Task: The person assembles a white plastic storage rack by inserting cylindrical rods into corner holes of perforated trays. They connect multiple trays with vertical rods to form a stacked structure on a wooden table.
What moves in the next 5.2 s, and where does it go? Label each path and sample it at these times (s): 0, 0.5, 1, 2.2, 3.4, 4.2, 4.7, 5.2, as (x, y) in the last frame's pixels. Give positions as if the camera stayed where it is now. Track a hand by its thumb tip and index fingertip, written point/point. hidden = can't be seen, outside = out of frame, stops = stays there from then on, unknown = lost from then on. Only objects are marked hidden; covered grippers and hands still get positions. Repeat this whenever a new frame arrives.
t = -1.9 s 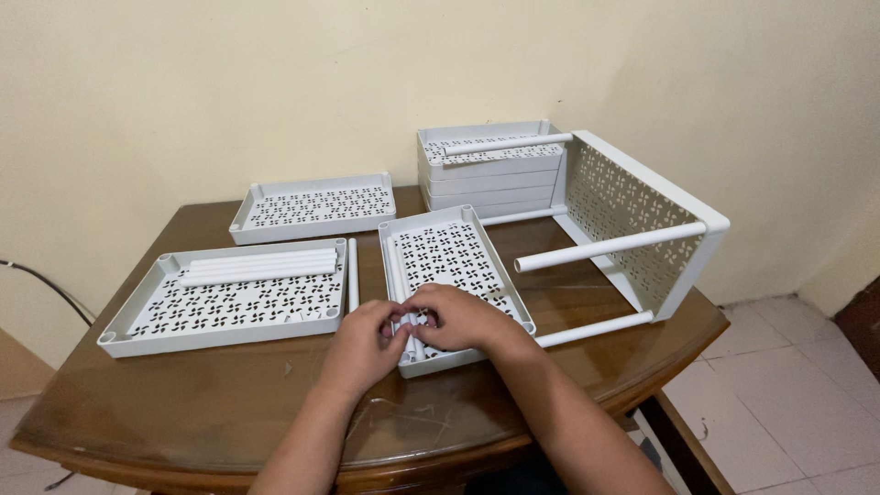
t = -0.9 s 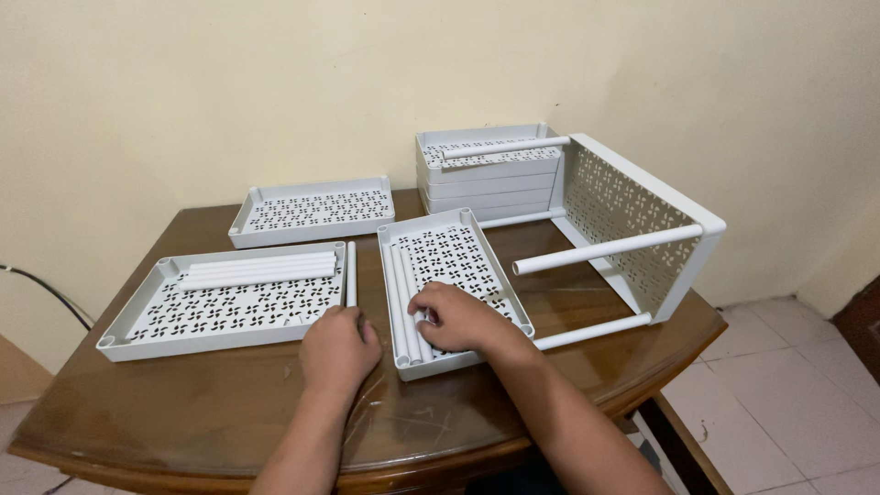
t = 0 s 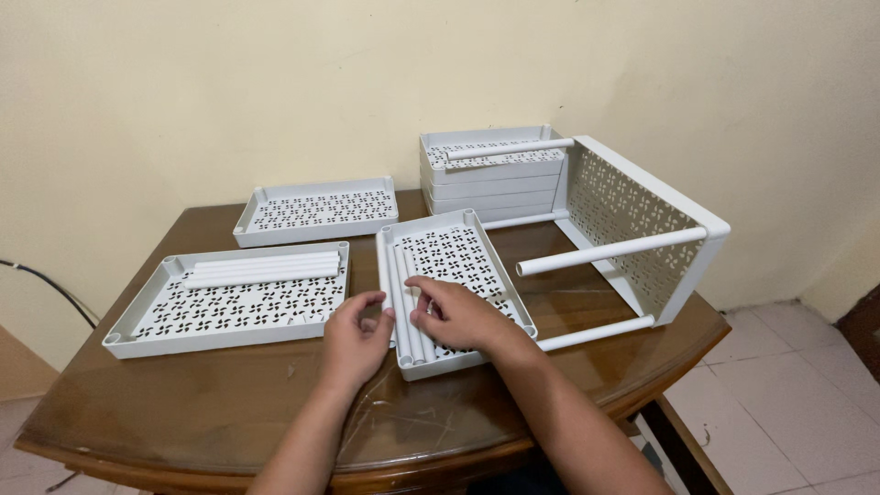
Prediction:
white perforated tray: (454, 290) (454, 290) (450, 292) (431, 295) (389, 300) stops
white perforated tray: (633, 228) (633, 228) (633, 228) (633, 228) (633, 228) (632, 225) (631, 235) (562, 278)
white plastic rod: (595, 334) (595, 334) (595, 334) (595, 334) (595, 334) (595, 334) (591, 333) (492, 281)
white plastic rod: (612, 250) (612, 250) (612, 250) (612, 250) (612, 250) (617, 265) (621, 246) (627, 226)
white plastic rod: (514, 221) (514, 221) (514, 221) (514, 221) (514, 221) (514, 221) (514, 221) (475, 171)
white plastic rod: (510, 148) (510, 148) (510, 148) (510, 148) (510, 148) (510, 148) (510, 148) (558, 139)
white plastic rod: (385, 285) (404, 298) (395, 304) (349, 304) stops
white plastic rod: (419, 304) (421, 293) (426, 304) (380, 308) stops
left hand: (391, 312)/(384, 297) (419, 339)/(417, 310) (403, 331)/(396, 308) (368, 324)/(355, 311) (328, 311)/(322, 303) (578, 393)/(550, 350) (558, 347)/(545, 333) (513, 299)/(507, 284)
right hand: (414, 320)/(406, 289) (421, 317)/(417, 296) (424, 331)/(424, 312) (466, 293)/(469, 274) (447, 319)/(444, 303) (648, 270)/(632, 248) (667, 248)/(666, 235) (637, 261)/(628, 267)

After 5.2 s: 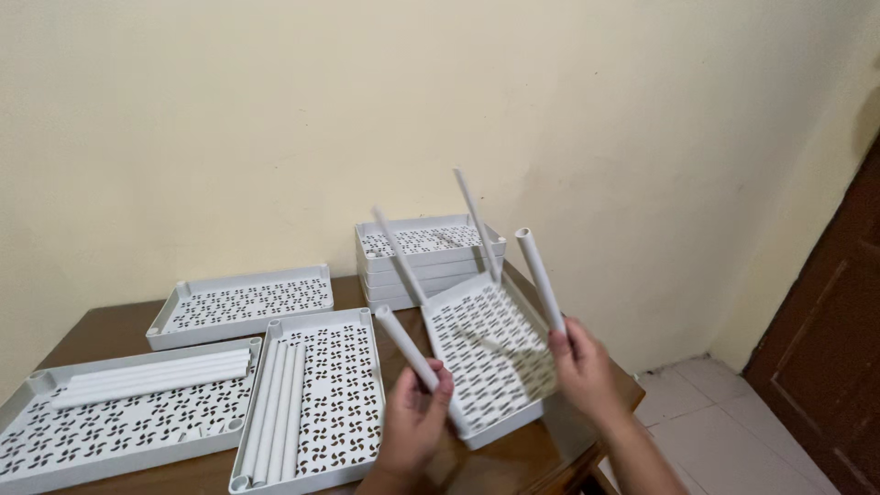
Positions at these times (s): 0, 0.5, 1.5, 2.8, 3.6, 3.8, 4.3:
white perforated tray: (492, 355) (444, 368) stops
white plastic rod: (419, 367) (421, 352) (405, 335) (412, 364) stops
white plastic rod: (546, 301) (545, 338) (540, 329) (540, 337) stops
white plastic rod: (400, 258) (384, 250) (373, 254) stops
white plastic rod: (477, 226) (465, 244) (456, 246) stops
left hand: (444, 381)/(438, 365) (431, 378)/(438, 390) (415, 379)/(416, 406) (429, 454)/(411, 382) (434, 457)/(426, 418) (424, 429)/(413, 384) (432, 449)/(425, 407)
right hand: (557, 334)/(551, 340) (519, 379)/(523, 381) (510, 377)/(508, 389) (395, 396)/(398, 407) (393, 384)/(398, 397) (398, 393)/(395, 391) (388, 374)/(385, 403)

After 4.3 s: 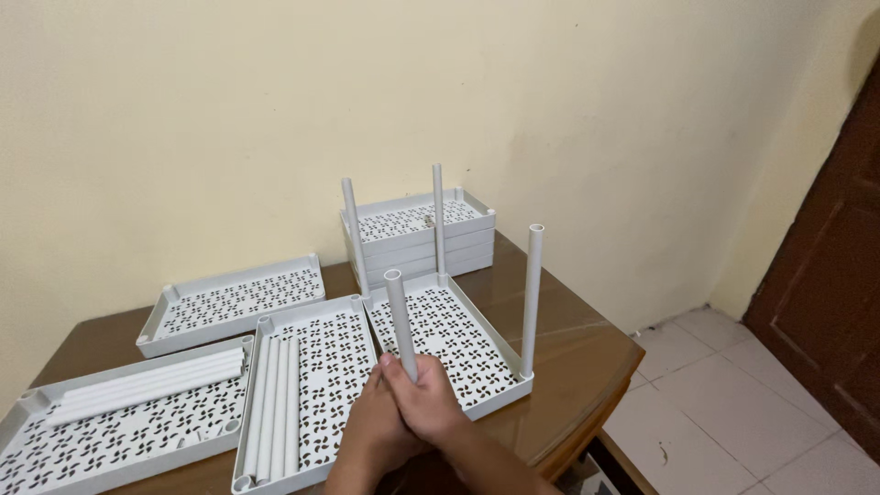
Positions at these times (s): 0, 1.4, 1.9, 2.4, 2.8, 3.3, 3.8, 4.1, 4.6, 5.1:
white plastic rod: (404, 344) (401, 345) (408, 342) (408, 340) (417, 326) (408, 326) (405, 364) (402, 364) (394, 366) (396, 374)
left hand: (437, 427)/(427, 387) (440, 441)/(427, 386) (441, 446)/(420, 371) (441, 424)/(418, 370) (441, 442)/(424, 384) (442, 434)/(403, 368) (442, 430)/(394, 363) (445, 431)/(404, 361) (447, 430)/(404, 361) (451, 436)/(436, 388)
right hand: (385, 358)/(385, 387) (383, 360)/(393, 387) (396, 365)/(420, 379) (392, 366)/(392, 382) (396, 344)/(407, 366) (406, 332)/(399, 342) (395, 362)/(409, 357) (399, 360)/(410, 361) (403, 366)/(401, 367) (481, 355)/(479, 347)

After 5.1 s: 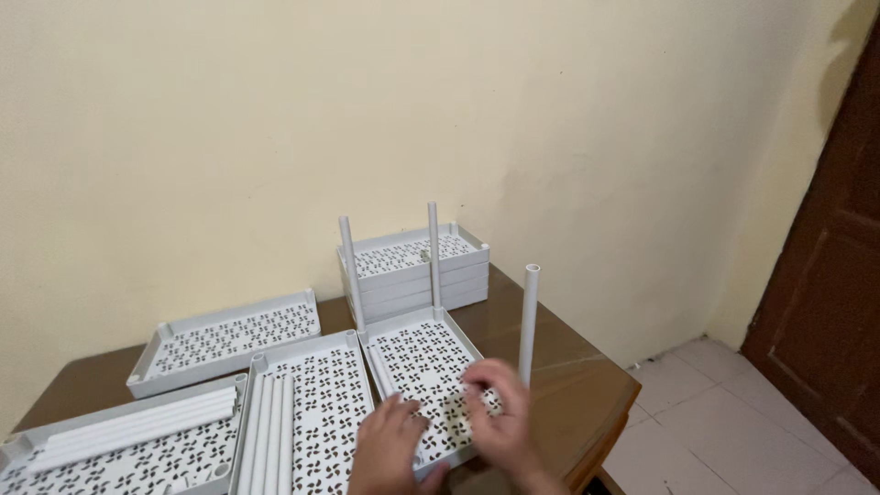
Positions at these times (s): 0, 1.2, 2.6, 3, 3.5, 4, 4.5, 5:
white plastic rod: (527, 342) (518, 359) (552, 318) (542, 291) (456, 343) (413, 385) (392, 406) (383, 405)
left hand: (443, 469)/(427, 418) (508, 452)/(489, 445) (508, 453)/(493, 448) (503, 454)/(485, 451) (478, 434)/(471, 430) (392, 406)/(382, 395) (388, 426)/(381, 398) (385, 427)/(380, 410)
right hand: (472, 384)/(470, 377) (500, 371)/(511, 402) (552, 326)/(541, 379) (549, 292)/(533, 346) (445, 345)/(434, 357) (399, 395)/(415, 371) (393, 404)/(398, 396) (398, 410)/(400, 390)

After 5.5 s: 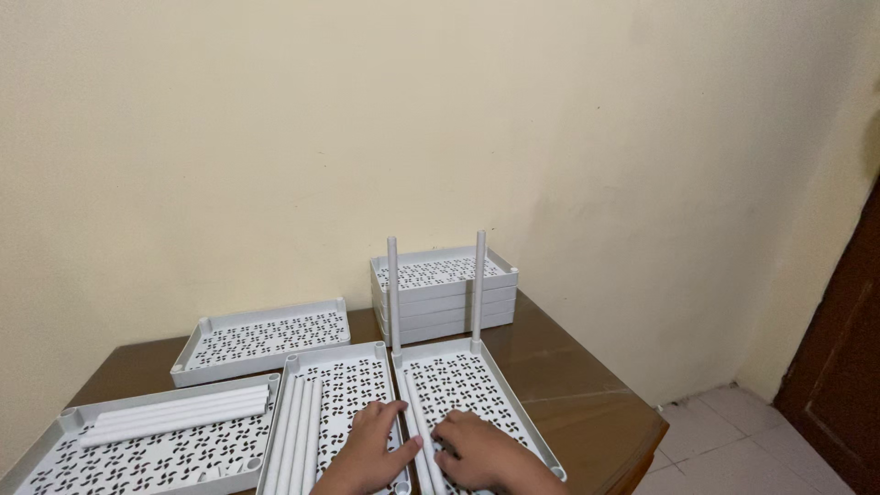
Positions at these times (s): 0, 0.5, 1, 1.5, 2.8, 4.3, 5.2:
white perforated tray: (467, 417) (467, 417) (467, 417) (471, 434) (476, 449) stops
white plastic rod: (395, 294) (395, 294) (395, 309) (395, 312) (402, 320) (408, 318) (397, 335)
left hand: (417, 444)/(403, 407) (414, 432)/(408, 413) (423, 451)/(418, 443) (416, 435)/(397, 399) (414, 447)/(404, 403) stops
right hand: (439, 459)/(439, 444) (439, 446)/(452, 423) (391, 375)/(406, 350) (382, 328)/(385, 336) (391, 340)/(387, 351) (392, 335)/(393, 356) (390, 355)/(394, 377)

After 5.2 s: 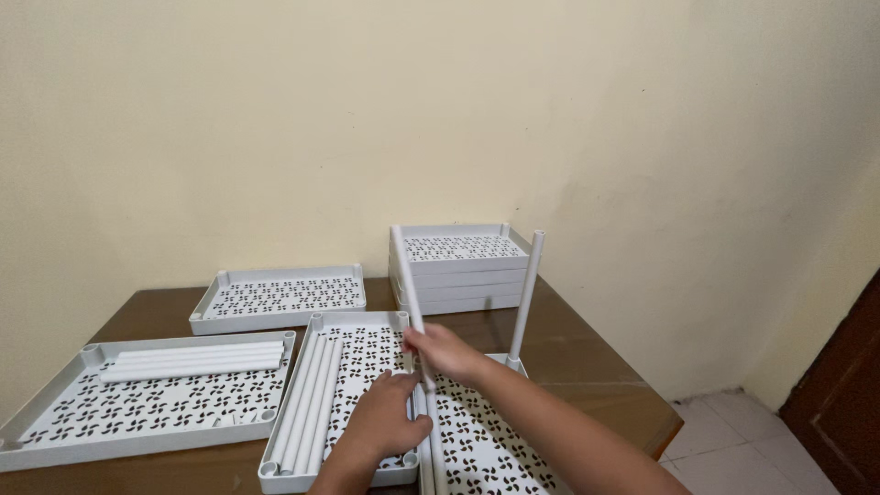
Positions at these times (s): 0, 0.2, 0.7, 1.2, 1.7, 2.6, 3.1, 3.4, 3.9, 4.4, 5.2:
white plastic rod: (414, 308) (445, 371) (454, 440) (448, 451) stops
right hand: (406, 328)/(407, 350) (446, 375)/(446, 365) (459, 454)/(446, 448) (463, 465)/(454, 433) (457, 476)/(446, 446) (507, 317)/(508, 319) (509, 308)/(517, 330) (514, 308)/(526, 332) (514, 317)/(514, 328) (518, 312)/(524, 337) (515, 320)/(513, 328)

